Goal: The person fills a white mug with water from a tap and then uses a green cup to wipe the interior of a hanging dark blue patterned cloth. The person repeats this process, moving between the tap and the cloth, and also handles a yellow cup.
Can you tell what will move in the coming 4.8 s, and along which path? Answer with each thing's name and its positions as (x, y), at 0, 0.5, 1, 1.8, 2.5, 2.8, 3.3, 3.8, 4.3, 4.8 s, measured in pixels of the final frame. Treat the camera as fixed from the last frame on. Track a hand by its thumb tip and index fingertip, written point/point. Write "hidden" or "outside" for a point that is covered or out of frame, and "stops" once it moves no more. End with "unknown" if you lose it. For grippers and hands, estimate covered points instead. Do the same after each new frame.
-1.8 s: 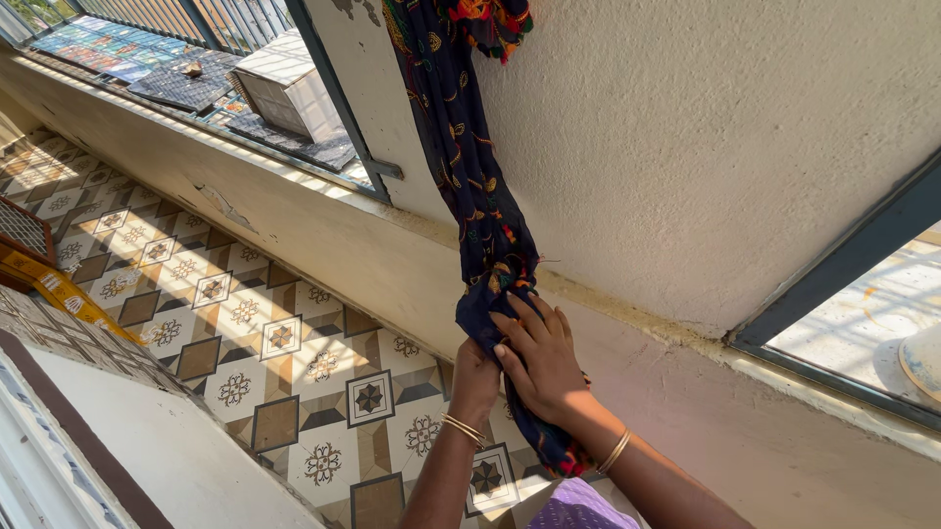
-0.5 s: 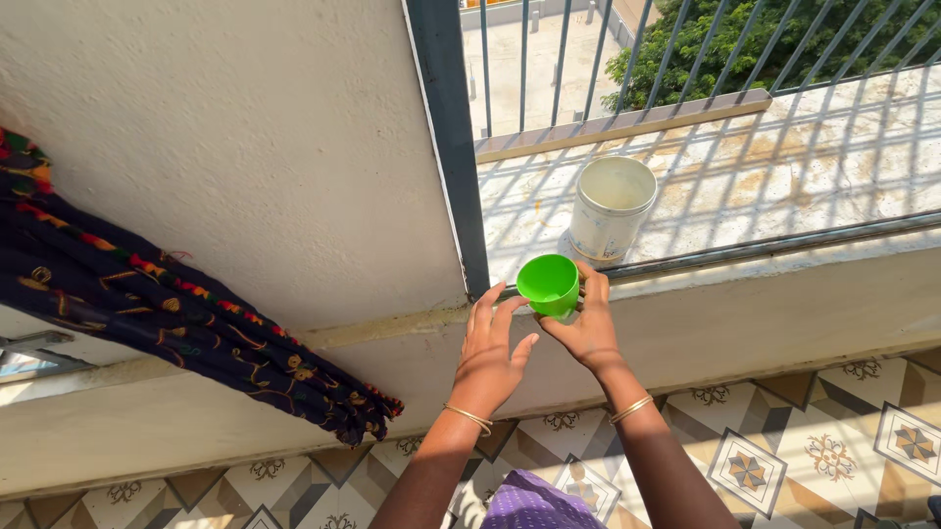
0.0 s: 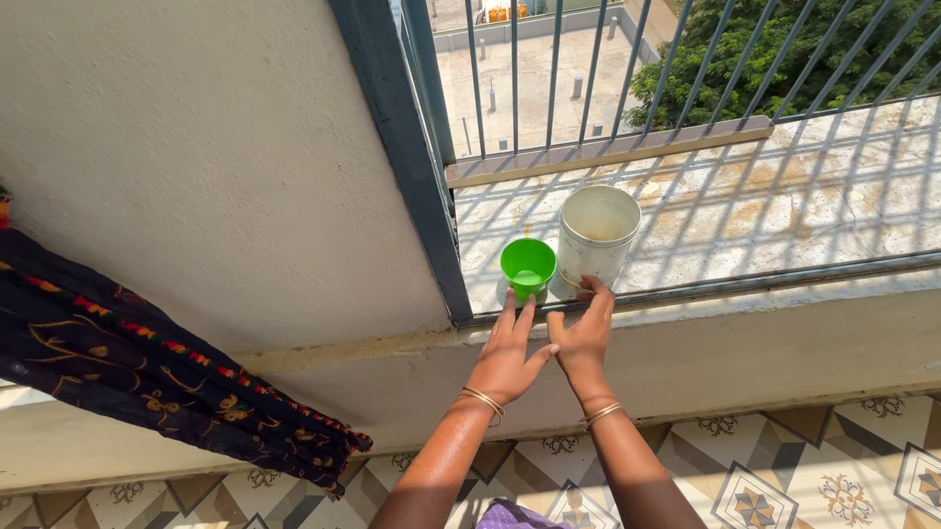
white plastic paint tub: (595, 238) (621, 257) (461, 395) outside outside outside outside outside (154, 525) (222, 468)
dark blue embroidered cloth: (154, 375) (154, 375) (154, 375) (85, 310) (120, 350) (97, 371) outside outside outside outside
left hand: (553, 348)/(527, 297) (534, 345)/(524, 306) (384, 410)/(368, 388) outside outside outside outside outside outside outside
right hand: (549, 308)/(585, 273) (599, 283)/(654, 244) (448, 427)/(449, 348) (223, 454)/(249, 408) (312, 495)/(322, 496) (309, 389)/(300, 404) (234, 472)/(243, 445) (132, 506)/(142, 495) outside/(78, 525) (166, 437)/(138, 448)

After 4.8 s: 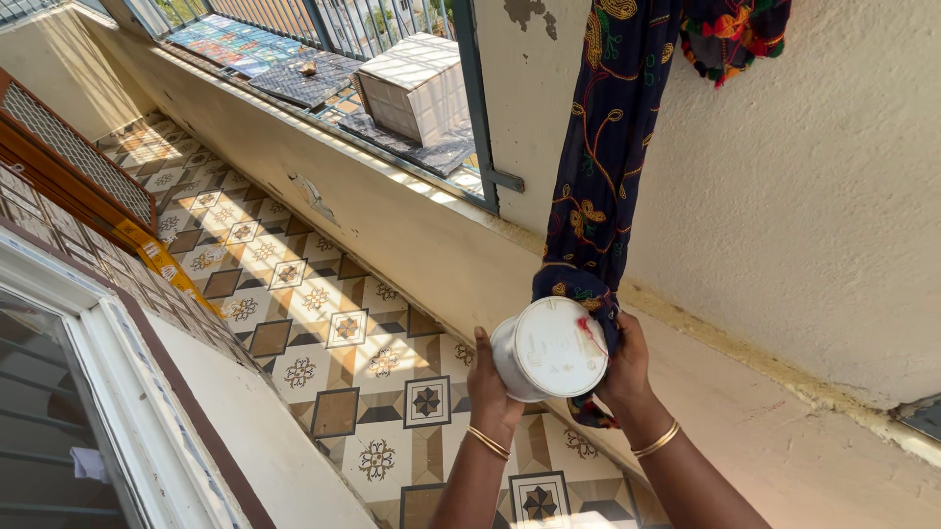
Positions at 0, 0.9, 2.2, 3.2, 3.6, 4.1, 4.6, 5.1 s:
white plastic paint tub: (551, 350) (539, 315) (559, 319) (533, 338) (513, 308) (538, 314) (518, 336) (521, 332)
dark blue embroidered cloth: (600, 176) (641, 162) (631, 193) (605, 206) (601, 202) (612, 192) stops
left hand: (474, 333)/(501, 329) (533, 313)/(531, 324) (509, 338)/(524, 323) (508, 343)/(490, 320) (512, 334)/(464, 323) (537, 338)/(500, 326) (511, 346)/(505, 336) (510, 330)/(507, 320)
right hand: (616, 314)/(581, 304) (580, 323)/(588, 316) (583, 340)/(580, 316) (590, 367)/(592, 327) (560, 385)/(559, 327) (574, 324)/(576, 278) (556, 338)/(551, 286) (556, 323)/(544, 271)

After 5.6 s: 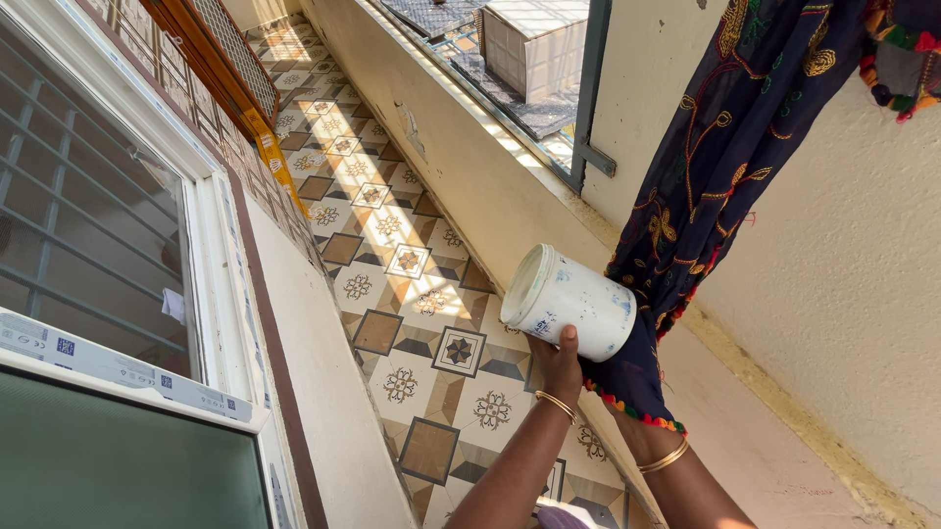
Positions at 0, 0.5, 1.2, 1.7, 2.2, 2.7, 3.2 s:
white plastic paint tub: (569, 303) (541, 287) (559, 314) (543, 304) (572, 322) (625, 379) (744, 465)
dark blue embroidered cloth: (695, 191) (706, 198) (692, 195) (690, 199) (689, 211) stops
left hand: (568, 325)/(530, 301) (562, 311)/(514, 296) (513, 314)/(552, 296) (513, 310)/(522, 299) (546, 315)/(546, 308) (611, 369)/(596, 358) (735, 446)/(705, 427)
right hand: (580, 374)/(587, 331) (602, 357)/(611, 318) (608, 324)/(614, 294) (622, 359)/(623, 346) (623, 312)/(609, 311) (659, 379)/(645, 386) (853, 500)/(858, 488)

